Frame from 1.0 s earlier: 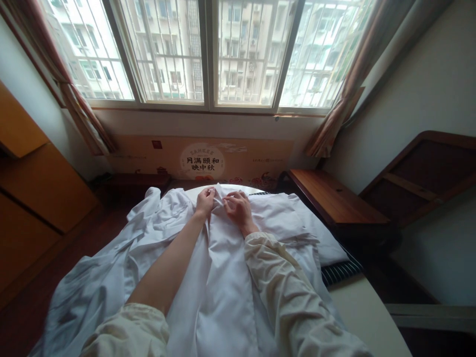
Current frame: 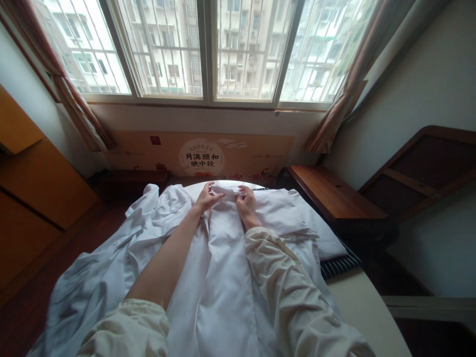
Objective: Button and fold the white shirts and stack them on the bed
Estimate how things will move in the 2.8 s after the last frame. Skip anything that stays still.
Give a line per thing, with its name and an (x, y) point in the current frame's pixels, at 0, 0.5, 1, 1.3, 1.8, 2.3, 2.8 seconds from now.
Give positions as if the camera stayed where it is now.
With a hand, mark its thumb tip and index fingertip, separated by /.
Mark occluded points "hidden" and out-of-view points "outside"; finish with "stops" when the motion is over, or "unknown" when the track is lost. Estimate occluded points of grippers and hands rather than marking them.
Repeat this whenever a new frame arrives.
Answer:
white button-up shirt: (228, 260) (228, 259) (228, 259) (227, 261) (237, 268) (248, 272) (249, 278)
left hand: (223, 194)/(215, 183) (218, 193)/(216, 189) (232, 207)/(230, 197) (227, 203)/(229, 200) (229, 207)/(232, 198) (246, 220)/(239, 203) (242, 227)/(238, 208)
right hand: (239, 196)/(238, 187) (241, 196)/(240, 189) (241, 196)/(242, 190) (240, 196)/(240, 190) (247, 200)/(242, 195) (275, 204)/(286, 196) (280, 197)/(281, 195)

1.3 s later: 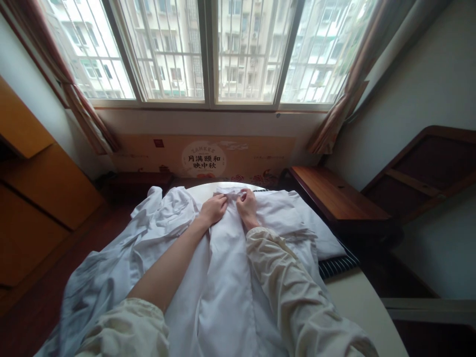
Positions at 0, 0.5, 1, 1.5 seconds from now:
white button-up shirt: (228, 261) (238, 267) (248, 271) (250, 277)
left hand: (228, 205)/(230, 202) (230, 208)/(233, 200) (246, 221)/(239, 204) (242, 227)/(239, 209)
right hand: (241, 198)/(241, 192) (248, 201)/(243, 196) (275, 205)/(285, 197) (279, 198)/(280, 196)

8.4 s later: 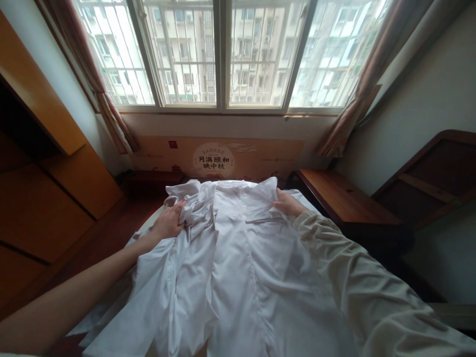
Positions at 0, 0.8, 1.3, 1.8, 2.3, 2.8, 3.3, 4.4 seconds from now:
white button-up shirt: (234, 256) (237, 258) (242, 257) (244, 257) (241, 258) (240, 256) (236, 255) (236, 247)
left hand: (185, 223)/(189, 202) (249, 196)/(242, 198) (251, 190)/(248, 193) unknown
right hand: (274, 204)/(271, 194) (252, 213)/(251, 195) (272, 232)/(272, 220) (258, 247)/(259, 236) (249, 252)/(246, 233) (247, 261)/(246, 234) (236, 248)/(240, 225) (235, 219)/(237, 208)

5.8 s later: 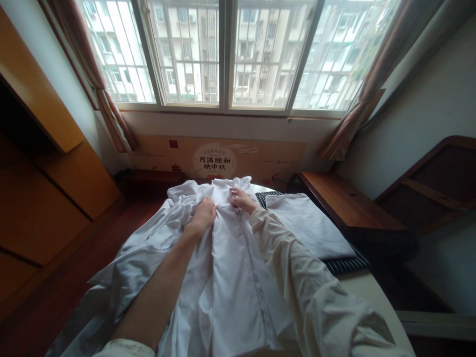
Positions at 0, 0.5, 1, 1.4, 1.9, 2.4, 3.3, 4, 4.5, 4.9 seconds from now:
white button-up shirt: (234, 254) (235, 255) (238, 255) (238, 254) (240, 256) stops
left hand: (215, 206)/(215, 208) (227, 227)/(222, 213) (237, 228)/(234, 210) (235, 220)/(238, 212) (248, 222)/(245, 225) (244, 219)/(241, 223) (243, 218)/(242, 220) (243, 218)/(242, 220) (253, 242)/(251, 243) (254, 244)/(252, 243)
right hand: (231, 203)/(229, 191) (227, 202)/(228, 193) (238, 210)/(243, 206) (245, 235)/(250, 233) (255, 257)/(262, 259) (255, 271)/(259, 270) (264, 277)/(263, 273) (263, 273)/(263, 272) (269, 260)/(272, 260) (260, 274)/(261, 273)

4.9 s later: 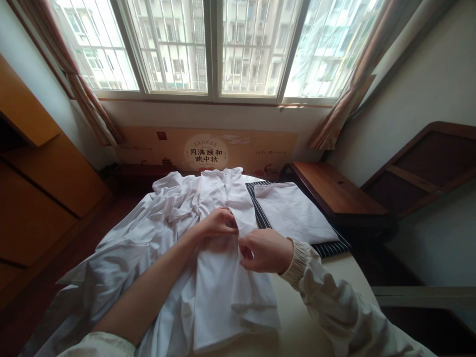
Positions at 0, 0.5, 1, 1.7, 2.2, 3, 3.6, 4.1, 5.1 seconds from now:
left hand: (241, 232)/(239, 232) (234, 225)/(240, 224) (235, 228)/(238, 225) (240, 237)/(254, 229) (233, 234)/(235, 233) (234, 223)/(237, 215) (235, 218)/(233, 214) (241, 236)/(242, 225) (256, 248)/(251, 249)
right hand: (245, 262)/(247, 260) (249, 282)/(249, 276) (248, 280)/(250, 270) (260, 267)/(255, 261) (258, 292)/(254, 286) (250, 226)/(251, 224) (256, 226)/(261, 232) stops

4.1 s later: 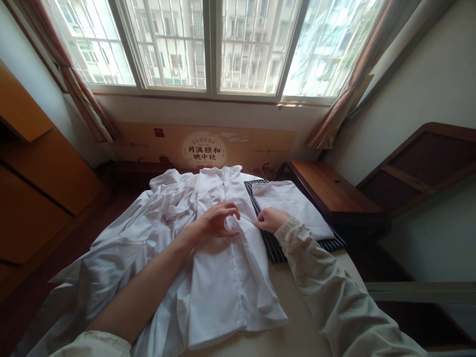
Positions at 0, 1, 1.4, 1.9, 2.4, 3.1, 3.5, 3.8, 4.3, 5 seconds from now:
white button-up shirt: (227, 247) (227, 248) (227, 249) (226, 248) (226, 248) (227, 247) (225, 245) (225, 245) (223, 243) (225, 237)
left hand: (238, 234)/(240, 223) (253, 245)/(248, 247) (255, 242)/(242, 247) (253, 237)/(240, 232) (247, 265)/(238, 264) (230, 209)/(229, 208) (225, 209)/(224, 197) (226, 208)/(226, 198) (232, 216)/(229, 202) (229, 211)/(229, 211)
right hand: (253, 224)/(264, 230) (256, 223)/(262, 230) (256, 224)/(261, 230) (256, 223)/(261, 230) (256, 223)/(263, 230) (234, 240)/(233, 219) (230, 231)/(229, 223) (233, 233)/(229, 233) (238, 189)/(240, 185) (229, 180)/(231, 182)

